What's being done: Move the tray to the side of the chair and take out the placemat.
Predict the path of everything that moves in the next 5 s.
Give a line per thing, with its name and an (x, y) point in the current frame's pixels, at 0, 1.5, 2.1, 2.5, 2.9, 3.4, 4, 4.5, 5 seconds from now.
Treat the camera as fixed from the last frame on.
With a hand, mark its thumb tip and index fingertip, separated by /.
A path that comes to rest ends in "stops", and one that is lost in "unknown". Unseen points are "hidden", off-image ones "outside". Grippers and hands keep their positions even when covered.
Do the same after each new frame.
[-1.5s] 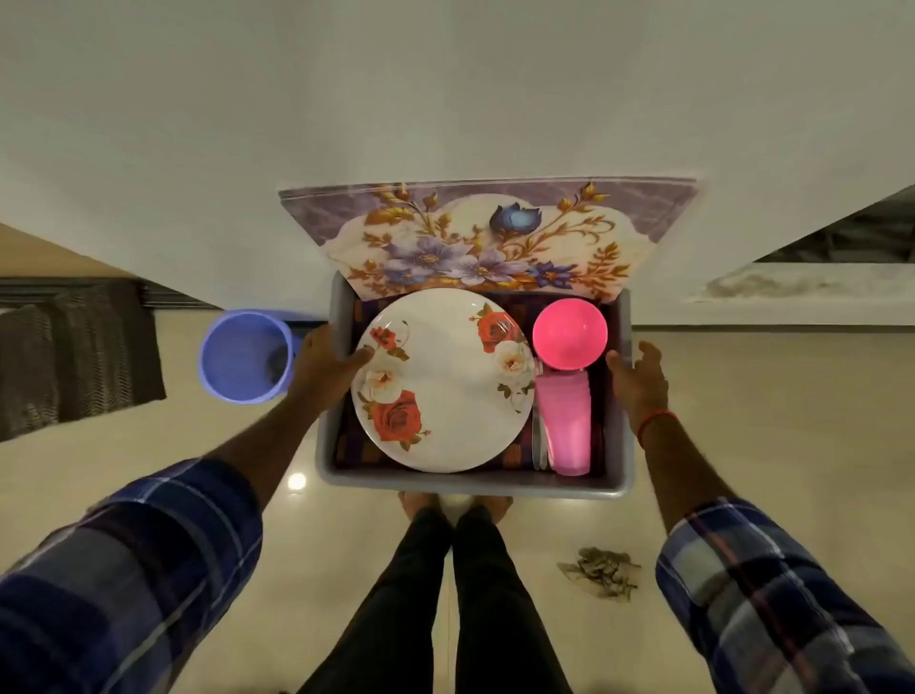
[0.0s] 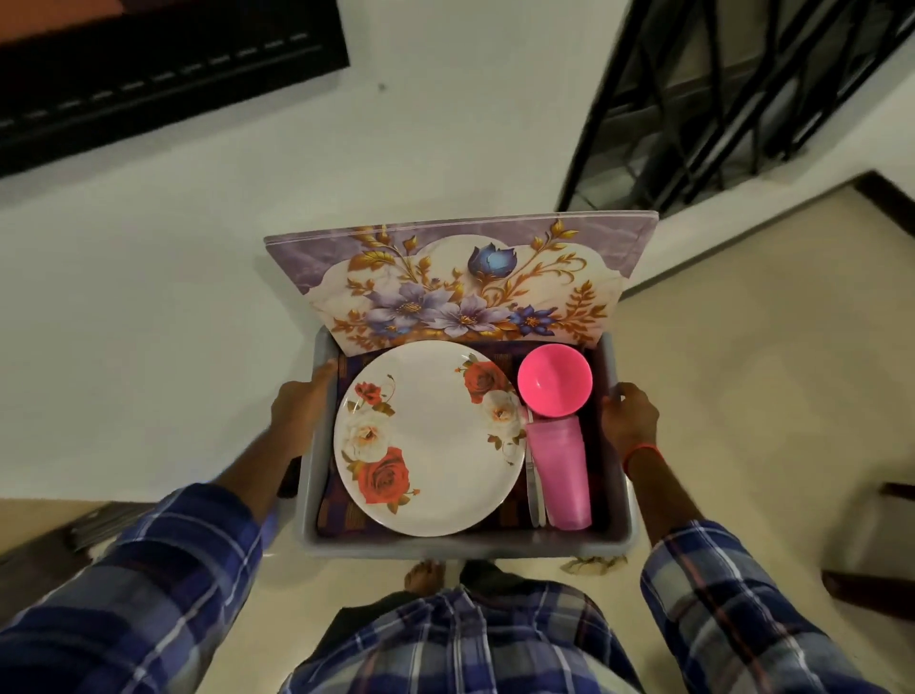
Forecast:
grey plastic tray with dishes: (466, 444) (580, 688) outside outside outside outside outside outside outside
floral placemat: (462, 280) outside outside outside outside hidden hidden hidden outside
left hand: (331, 359)/(321, 399) (600, 528)/(559, 514) (677, 671)/(611, 643) outside outside outside outside outside outside
right hand: (611, 399)/(614, 395) outside outside outside outside outside unknown

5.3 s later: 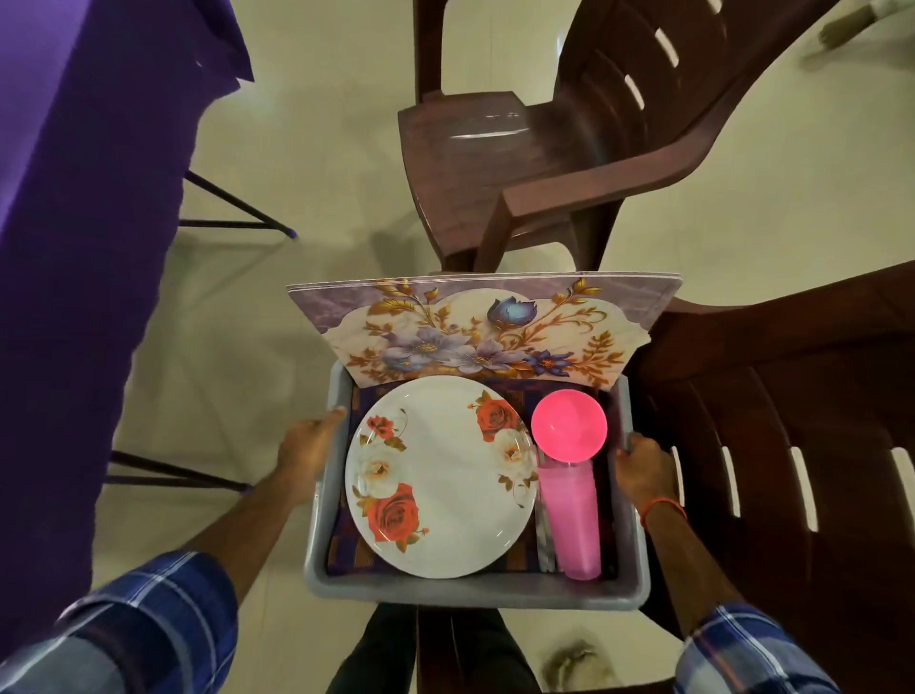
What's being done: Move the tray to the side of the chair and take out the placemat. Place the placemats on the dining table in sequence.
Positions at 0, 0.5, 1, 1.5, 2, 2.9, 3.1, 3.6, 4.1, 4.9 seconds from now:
floral placemat: (485, 331) (503, 370) (499, 351) (425, 345) (154, 431) outside outside outside outside outside
left hand: (342, 406)/(328, 432) (370, 413)/(349, 439) (344, 355)/(339, 390) (192, 329)/(207, 364) outside outside outside outside outside outside
right hand: (624, 455)/(627, 454) (623, 427)/(644, 409) (633, 378)/(639, 366) (605, 310)/(616, 295) (390, 282)/(394, 279) outside outside outside outside outside

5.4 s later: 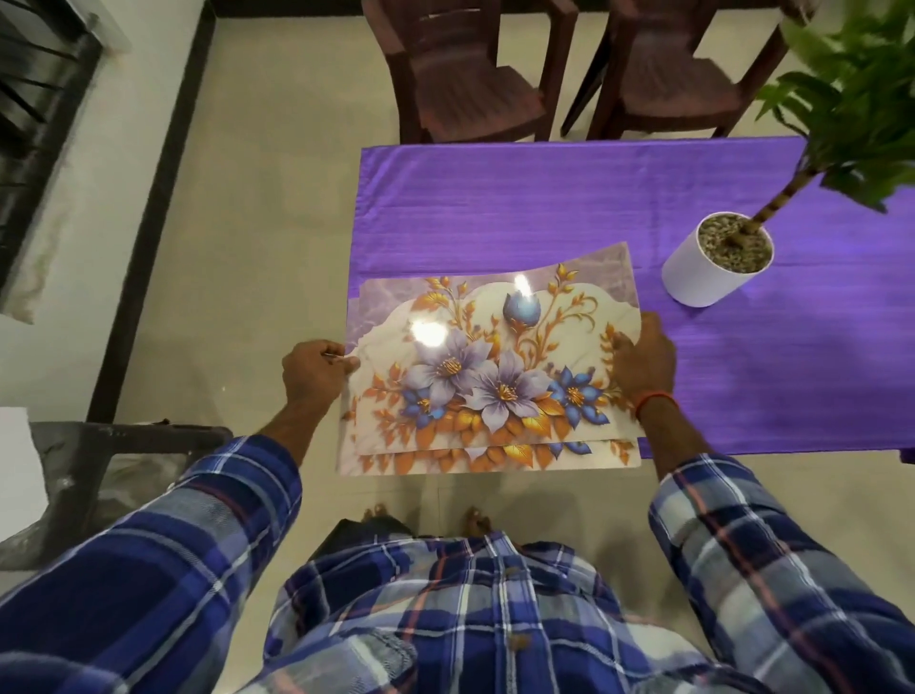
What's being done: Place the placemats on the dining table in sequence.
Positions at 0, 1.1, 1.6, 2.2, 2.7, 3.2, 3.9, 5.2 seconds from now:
floral placemat: (497, 358) (492, 355) (499, 353) (410, 333) (269, 314) (249, 214) (272, 117) (401, 83)
left hand: (359, 363)/(344, 354) (351, 353)/(338, 348) (353, 353)/(343, 351) (271, 305)/(277, 329) (132, 281)/(147, 285) (126, 179)/(148, 191) (175, 66)/(196, 87) outside/(395, 20)
right hand: (620, 334)/(629, 327) (611, 329)/(622, 321) (615, 328)/(625, 317) (520, 309)/(549, 291) (394, 281)/(397, 277) (352, 180)/(370, 182) (367, 100)/(384, 107) (448, 136)/(458, 145)

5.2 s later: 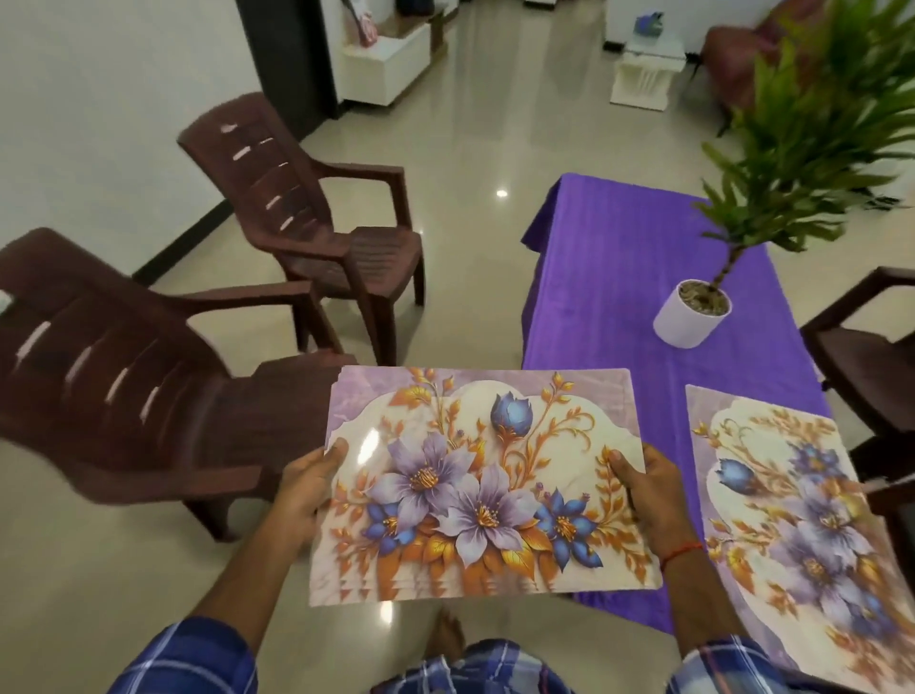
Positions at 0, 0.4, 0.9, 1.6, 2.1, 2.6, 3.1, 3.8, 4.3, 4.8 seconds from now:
floral placemat: (490, 479) (546, 455) (581, 423) (569, 431) (594, 432) (601, 434) (605, 425) stops
floral placemat: hidden hidden hidden hidden hidden (576, 490) (576, 477) (575, 474) (574, 474) (636, 474)
left hand: (351, 447)/(357, 455) (441, 379)/(436, 395) (508, 333)/(492, 338) (540, 329)/(536, 336) (599, 331)/(593, 336) (607, 343)/(606, 339) (608, 339)/(625, 339) stops
right hand: (611, 450)/(614, 445) (671, 470)/(676, 469) (696, 479)/(703, 490) (647, 529)/(654, 536) (648, 531)/(651, 552) (636, 518)/(633, 542) (629, 516)/(636, 540) (627, 510)/(635, 532) (618, 512)/(623, 533) (620, 510)/(624, 535)

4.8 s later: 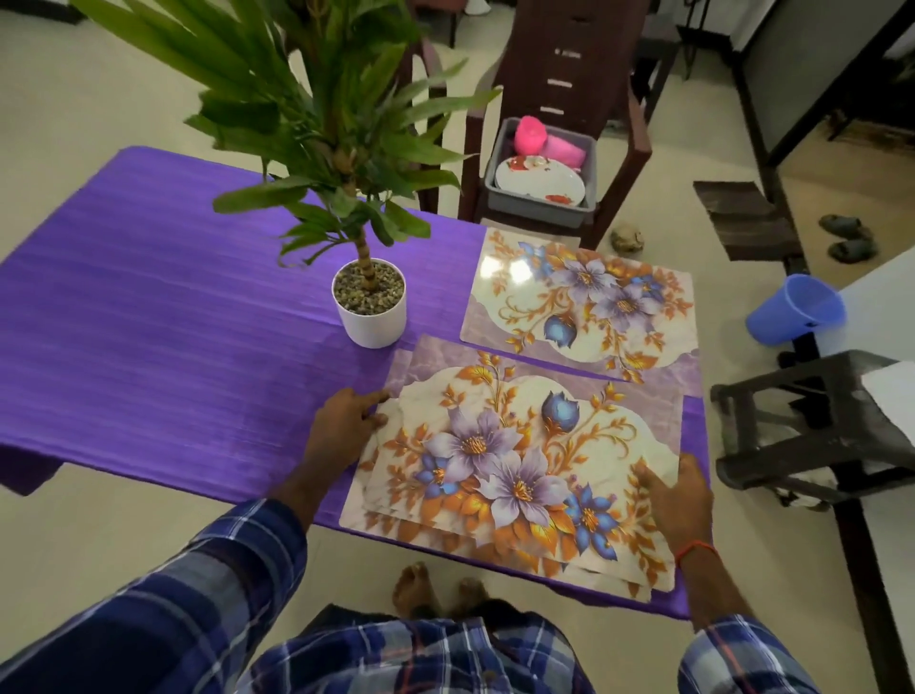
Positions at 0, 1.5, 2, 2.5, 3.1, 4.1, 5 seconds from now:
floral placemat: (532, 459) (226, 485) (110, 456) (85, 397) (98, 372) (97, 348) (88, 357)
floral placemat: hidden hidden hidden hidden (101, 383) (116, 368) (109, 372)
left hand: (382, 414)/(384, 389) outside/(22, 499) outside outside outside outside outside
right hand: (641, 464)/(659, 464) (354, 398)/(364, 388) (256, 370)/(263, 360) (210, 335)/(225, 345) (226, 329)/(231, 324) (198, 326)/(226, 318) (187, 337)/(211, 332)

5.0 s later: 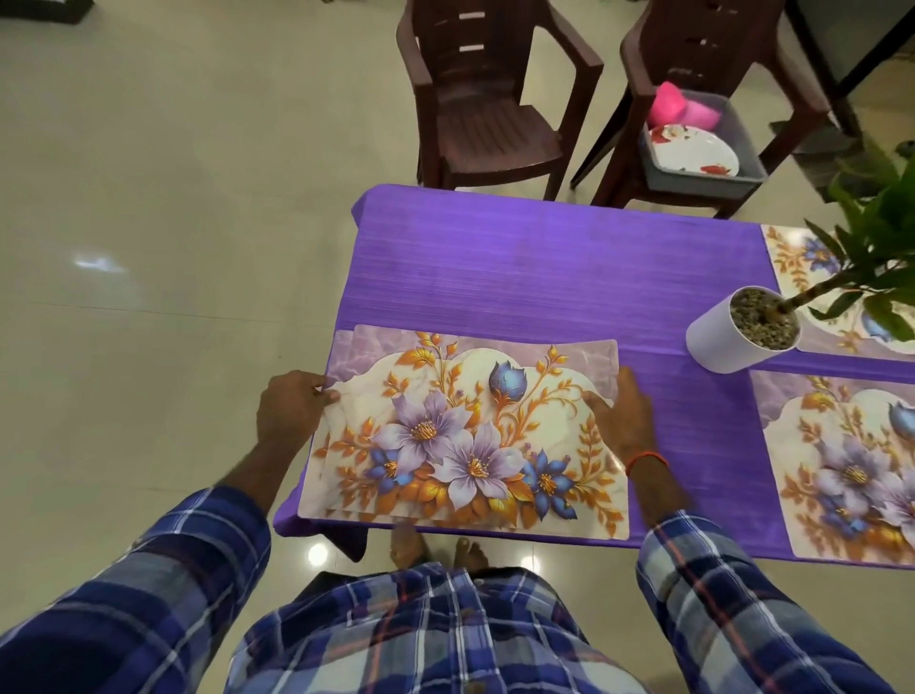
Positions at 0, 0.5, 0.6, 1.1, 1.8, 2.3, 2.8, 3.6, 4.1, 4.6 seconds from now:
floral placemat: (478, 426) (491, 438) (493, 436) (442, 418) (267, 377) (264, 276) (303, 219) (369, 126) (443, 107) (484, 94)
floral placemat: (460, 434) (470, 444) (470, 442) (498, 428) stops
left hand: (335, 393)/(324, 383) (335, 394)/(325, 384) (336, 393)/(326, 383) (296, 373)/(294, 365) (131, 333)/(129, 333) (150, 213)/(149, 218) (220, 148)/(220, 153) (345, 50)/(346, 55) (446, 28)/(442, 34) (523, 34)/(520, 36)
right hand: (585, 393)/(603, 384) (595, 395)/(609, 382) (594, 393)/(609, 384) (575, 364)/(580, 348) (393, 321)/(404, 327) (385, 250)/(393, 254) (417, 212)/(423, 216) (454, 154)/(463, 163) (513, 159)/(516, 167) (519, 146)/(523, 154)

